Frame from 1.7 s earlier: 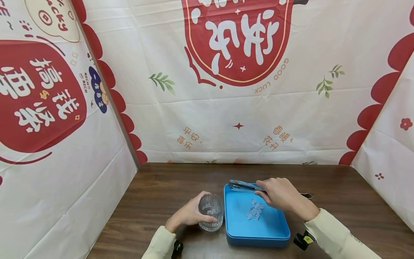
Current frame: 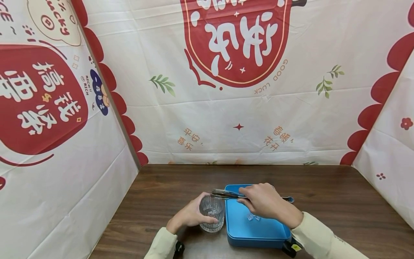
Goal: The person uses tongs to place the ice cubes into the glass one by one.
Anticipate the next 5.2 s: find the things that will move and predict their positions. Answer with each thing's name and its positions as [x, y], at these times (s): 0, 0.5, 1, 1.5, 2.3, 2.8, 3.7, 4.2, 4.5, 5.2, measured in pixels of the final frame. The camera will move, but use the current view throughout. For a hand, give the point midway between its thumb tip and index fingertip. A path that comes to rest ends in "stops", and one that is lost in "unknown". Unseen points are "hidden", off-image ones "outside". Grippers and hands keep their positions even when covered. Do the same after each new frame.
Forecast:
metal tongs: [237, 196] [236, 196] [235, 197] [234, 198] [243, 194] [254, 195] [272, 196] [270, 198] stops

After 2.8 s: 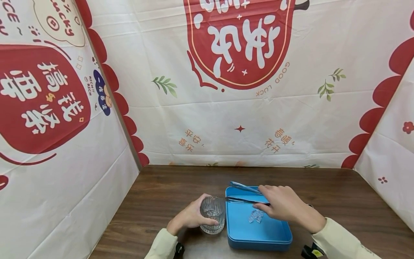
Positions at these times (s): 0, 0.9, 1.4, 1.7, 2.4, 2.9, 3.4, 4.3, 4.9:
metal tongs: [255, 197] [274, 199] [271, 200] [270, 202] [268, 202] [267, 202] [266, 202] [265, 200] [263, 200]
right hand: [262, 199] [282, 202] [280, 205] [278, 206] [278, 209] [277, 208] [276, 208] [273, 206] [272, 205]

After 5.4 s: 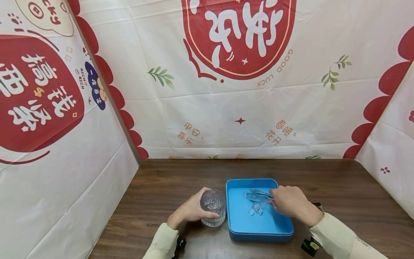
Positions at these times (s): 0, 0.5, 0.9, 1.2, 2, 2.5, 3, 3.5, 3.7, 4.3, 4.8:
metal tongs: [268, 196] [267, 196] [267, 197] [267, 197] [267, 192] [267, 189] [267, 189] [266, 188] [265, 187] [261, 186] [255, 187]
clear ice cube: hidden [252, 196] [253, 196] [253, 195] [251, 190] [250, 187] [248, 185] [247, 183] [246, 183] [241, 181] [234, 182]
right hand: [277, 203] [277, 202] [277, 202] [277, 202] [276, 197] [276, 195] [276, 194] [275, 193] [274, 192] [270, 192] [266, 194]

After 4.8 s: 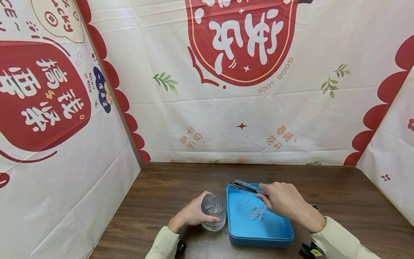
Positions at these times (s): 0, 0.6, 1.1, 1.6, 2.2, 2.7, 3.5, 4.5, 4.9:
metal tongs: [256, 191] [249, 191] [241, 194] [238, 195] [236, 196] [241, 195] [252, 193] [261, 192] [261, 195]
clear ice cube: [235, 186] [228, 186] [220, 190] [216, 193] [215, 196] hidden hidden hidden hidden
right hand: [266, 198] [259, 199] [252, 202] [249, 202] [247, 203] [251, 202] [259, 195] [269, 195] [269, 199]

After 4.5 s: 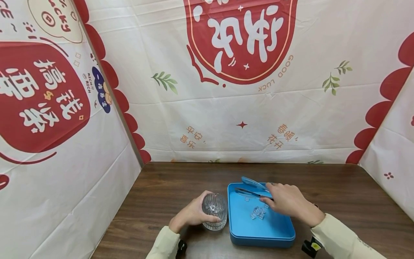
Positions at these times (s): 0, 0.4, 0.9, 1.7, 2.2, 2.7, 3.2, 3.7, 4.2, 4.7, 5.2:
right hand: [270, 194] [270, 198] [270, 204] stops

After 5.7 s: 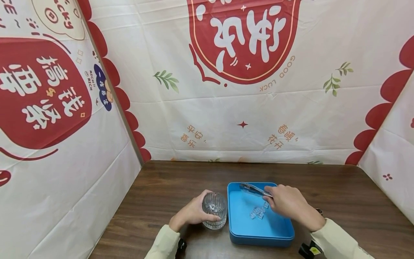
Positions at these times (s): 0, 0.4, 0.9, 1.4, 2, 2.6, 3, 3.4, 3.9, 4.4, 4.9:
metal tongs: [262, 192] [261, 190] [259, 188] [253, 188] [246, 189] [239, 191] [237, 192] [236, 193] [235, 194] [239, 192] [243, 191]
clear ice cube: [244, 188] [243, 185] [239, 182] [232, 182] [224, 184] [218, 188] [216, 189] [215, 191] [215, 192] hidden hidden
right hand: [270, 197] [269, 195] [269, 195] [263, 195] [255, 196] [249, 198] [248, 200] [246, 200] [246, 200] [247, 199] [251, 196]

